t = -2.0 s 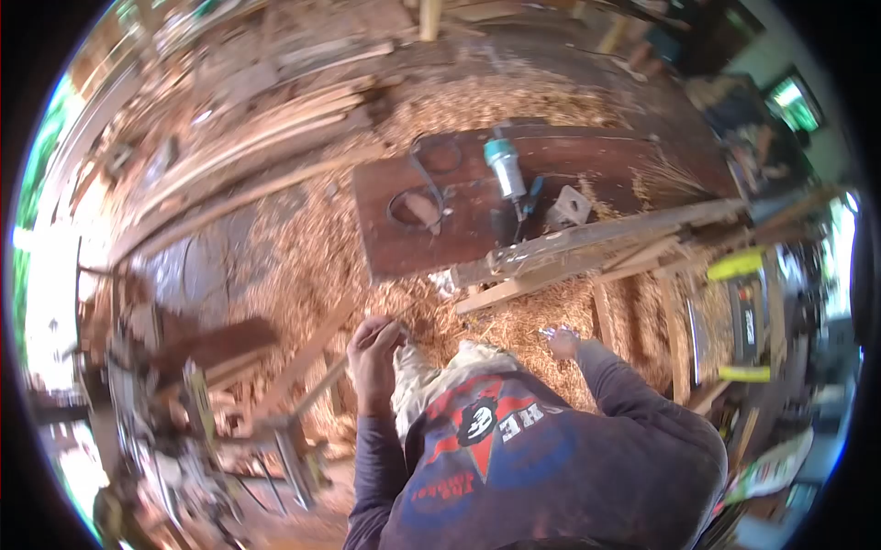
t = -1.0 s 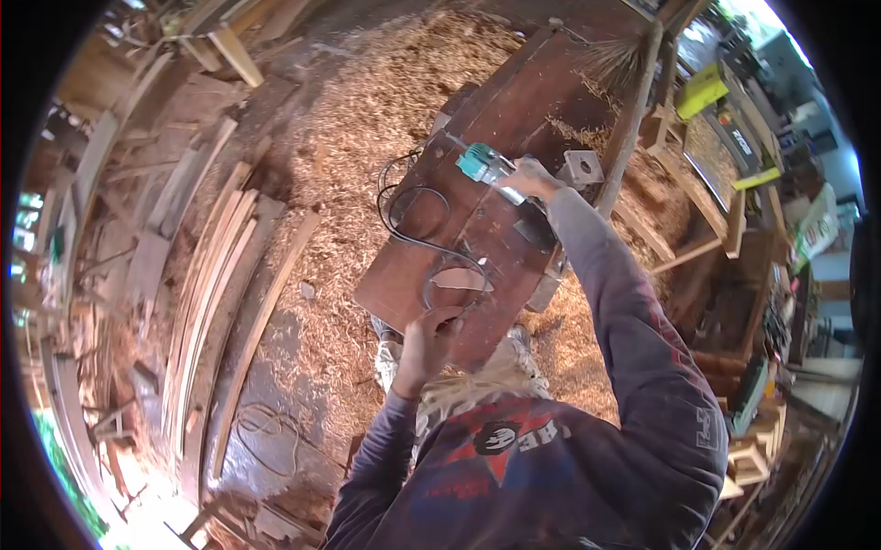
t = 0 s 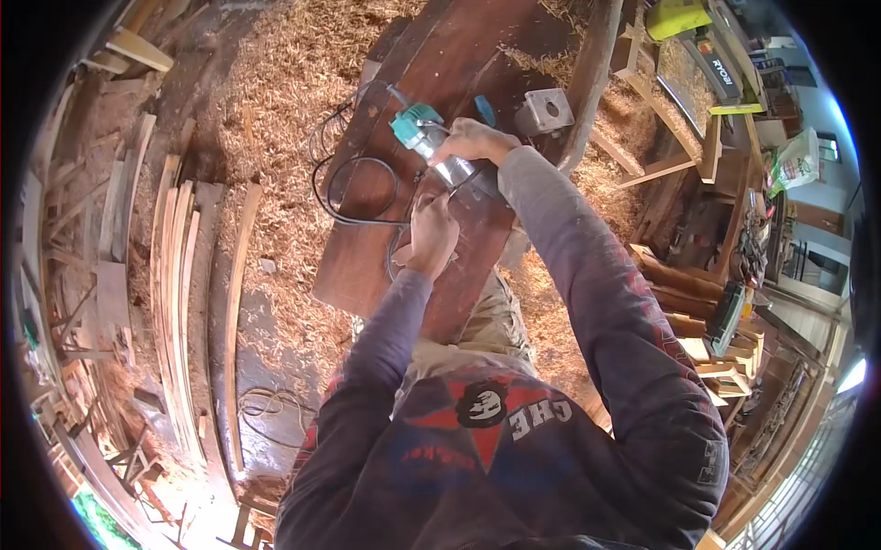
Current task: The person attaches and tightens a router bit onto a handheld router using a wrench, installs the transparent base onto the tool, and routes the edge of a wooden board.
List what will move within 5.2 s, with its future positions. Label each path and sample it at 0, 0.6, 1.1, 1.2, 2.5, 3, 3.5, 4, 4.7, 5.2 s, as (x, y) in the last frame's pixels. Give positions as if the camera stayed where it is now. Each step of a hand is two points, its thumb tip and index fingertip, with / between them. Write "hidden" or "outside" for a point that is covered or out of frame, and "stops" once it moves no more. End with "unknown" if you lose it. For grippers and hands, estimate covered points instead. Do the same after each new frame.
steel combination wrench: hidden hidden hidden hidden (490, 224) (508, 237) (485, 221) (498, 201) (483, 195) (490, 202)
left hand: (442, 206)/(447, 196) (464, 202)/(460, 190) (460, 194)/(458, 188) (462, 188)/(458, 186) (456, 215)/(470, 149) (458, 212)/(470, 151) (459, 211)/(470, 152) (459, 208)/(469, 151) (455, 208)/(477, 157) (458, 203)/(489, 166)
right hand: (435, 161)/(459, 142) (443, 163)/(449, 144) (444, 160)/(449, 142) (443, 162)/(450, 145) (484, 231)/(480, 240) (516, 231)/(511, 208) (496, 241)/(498, 252) (496, 216)/(496, 217) (463, 219)/(472, 219) (474, 196)/(477, 210)

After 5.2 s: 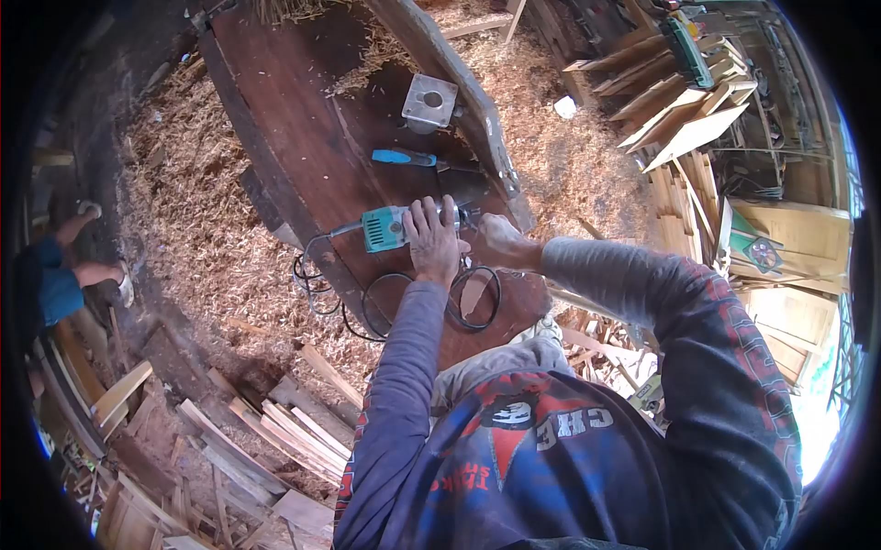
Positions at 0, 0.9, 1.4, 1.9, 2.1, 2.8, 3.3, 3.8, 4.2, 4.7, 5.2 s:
teal and silver handheld router: (407, 224) (410, 258) (412, 259) (410, 259) (410, 261) (417, 255) stops
steel combination wrench: (482, 227) (491, 254) (481, 253) (476, 252) (473, 254) (499, 273) (540, 268) (494, 260) (493, 277) stops
left hand: (458, 241)/(446, 197) (472, 259)/(439, 218) (462, 249)/(433, 215) (457, 246)/(436, 218) (446, 232)/(431, 208) (473, 250)/(454, 210) (469, 243)/(455, 212) (470, 243)/(453, 201) (467, 243)/(450, 208) (470, 242)/(461, 216) (470, 241)/(460, 217)
right hand: (470, 240)/(480, 240) (487, 272)/(498, 281) (487, 275)/(493, 281) (481, 278)/(487, 279) (475, 267)/(483, 257) (511, 292)/(514, 299) (534, 267)/(535, 262) (512, 275)/(515, 276) (472, 228)/(461, 210) (476, 225)/(460, 218) (471, 228)/(466, 216)

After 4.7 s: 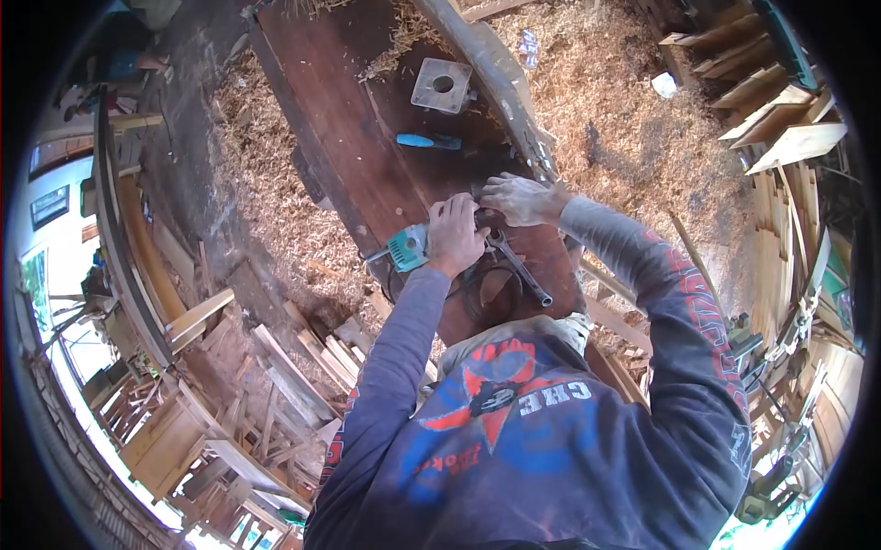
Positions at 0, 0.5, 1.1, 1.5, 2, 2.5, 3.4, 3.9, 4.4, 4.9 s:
steel combination wrench: (520, 269) (520, 269) (520, 269) (520, 269) (510, 259) (501, 228) (530, 267) (534, 279) (534, 279) (527, 271)
left hand: (486, 233)/(477, 206) (486, 232)/(473, 208) (486, 233)/(468, 190) (487, 233)/(476, 208) (486, 234)/(469, 200) (485, 234)/(468, 203) (484, 235)/(472, 204) (486, 235)/(473, 202) (485, 235)/(476, 211) (485, 240)/(478, 210)
right hand: (497, 215)/(482, 206) (490, 218)/(488, 204) (495, 216)/(489, 207) (496, 216)/(487, 205) (511, 292)/(524, 273) (511, 261)/(509, 232) (535, 291)/(535, 277) (498, 222)/(487, 209) (503, 217)/(490, 208) (533, 290)/(541, 272)

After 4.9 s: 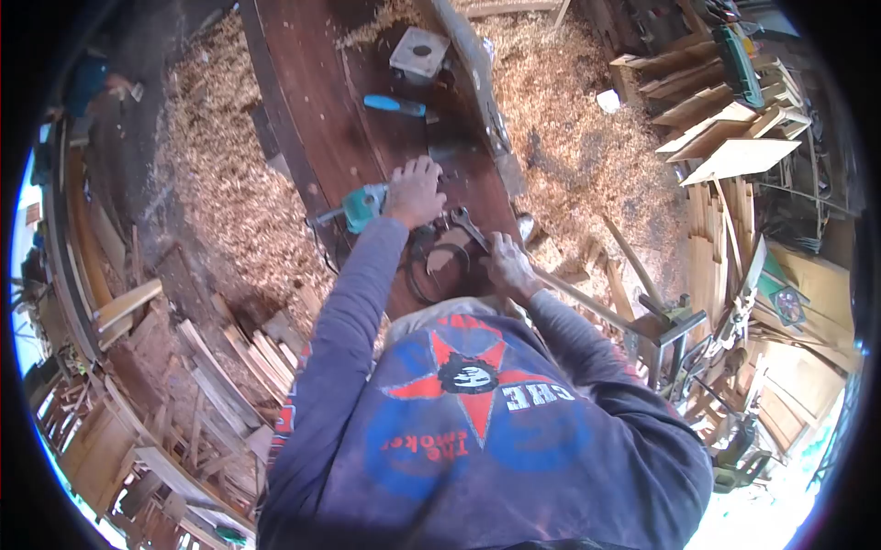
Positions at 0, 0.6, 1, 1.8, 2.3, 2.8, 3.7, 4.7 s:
steel combination wrench: (478, 238) (464, 193) (459, 193) (472, 250) (466, 238) stops
thin dark metal pin: hidden hidden hidden hidden hidden (449, 345) (441, 393) (397, 148)
left hand: (441, 199)/(437, 170) (439, 198)/(430, 165) (441, 195)/(430, 163) (397, 224)/(386, 201) (407, 292)/(399, 279) (462, 369)/(450, 330) (445, 407)/(439, 401) (395, 154)/(395, 149)
right hand: (484, 256)/(492, 239) (470, 228)/(468, 202) (470, 221)/(467, 194) (454, 205)/(459, 189) (458, 209)/(461, 207) (455, 343)/(447, 341) (466, 379)/(476, 380) (480, 239)/(471, 231)

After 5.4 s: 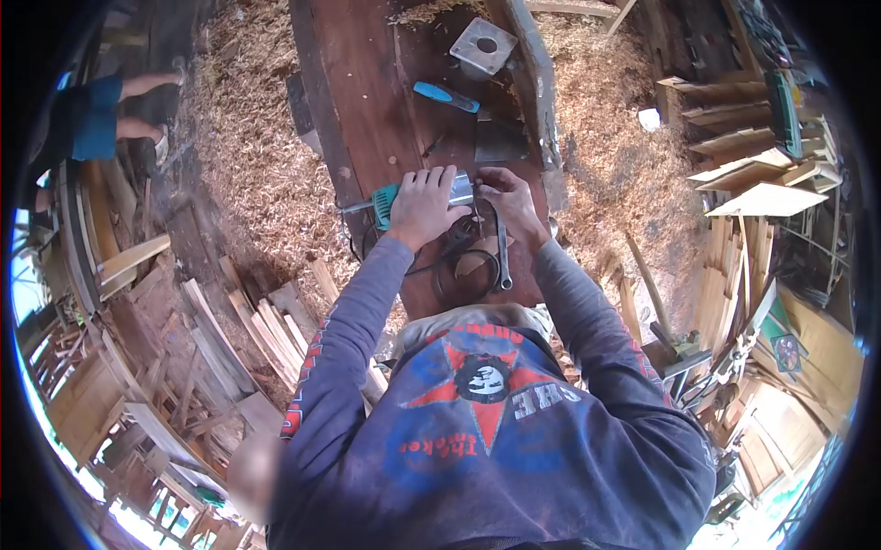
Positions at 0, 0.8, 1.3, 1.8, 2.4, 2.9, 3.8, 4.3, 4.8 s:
left hand: (467, 211)/(451, 169) (466, 211)/(453, 168) (465, 211)/(453, 168) (466, 217)/(449, 170) (475, 212)/(450, 172) (467, 204)/(449, 168) (470, 204)/(455, 173) (435, 253)/(418, 240) (452, 216)/(433, 224)
right hand: (482, 187)/(481, 171) (481, 190)/(477, 178) (494, 185)/(485, 176) (479, 187)/(478, 177) (474, 177)/(477, 189) (477, 173)/(474, 182) (481, 177)/(475, 186) (494, 210)/(496, 214) (461, 230)/(463, 219)

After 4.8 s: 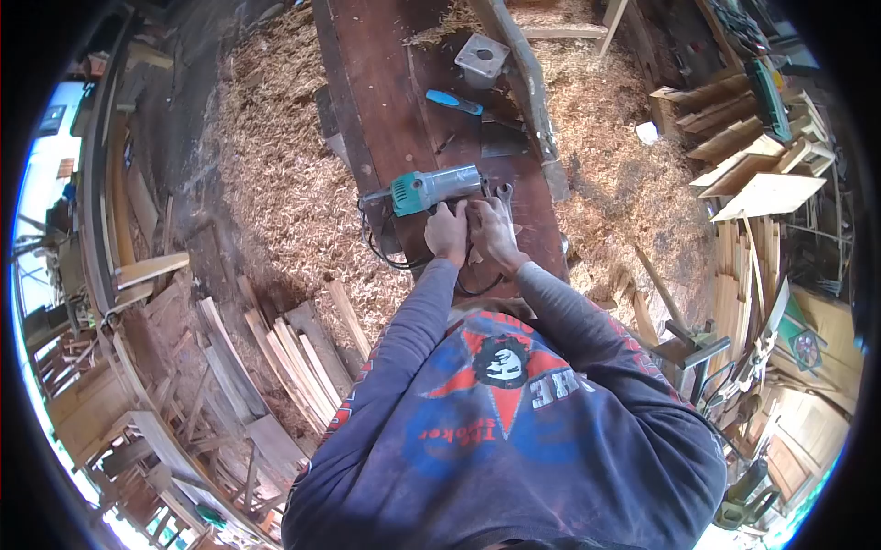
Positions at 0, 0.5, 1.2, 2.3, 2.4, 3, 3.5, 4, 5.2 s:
small metal router bit: (486, 199) (484, 192) (492, 179) (494, 174) (492, 175) (492, 175) (492, 179) hidden hidden
thin dark metal pin: (446, 143) (446, 143) (446, 143) (446, 143) (446, 143) (446, 143) (446, 143) (446, 143) (464, 141)
left hand: (463, 202)/(446, 213) (482, 197)/(489, 204) (487, 195)/(463, 157) (479, 195)/(479, 169) (479, 193)/(478, 160) (480, 199)/(481, 158) (482, 196)/(482, 162) (477, 193)/(481, 161) (483, 153)/(476, 128)
right hand: (472, 213)/(473, 203) (490, 200)/(485, 191) (505, 170)/(496, 174) (498, 176)/(497, 186) (495, 202)/(503, 198) (498, 218)/(503, 213) (494, 184)/(502, 187) (479, 166)/(484, 171) (520, 267)/(523, 265)

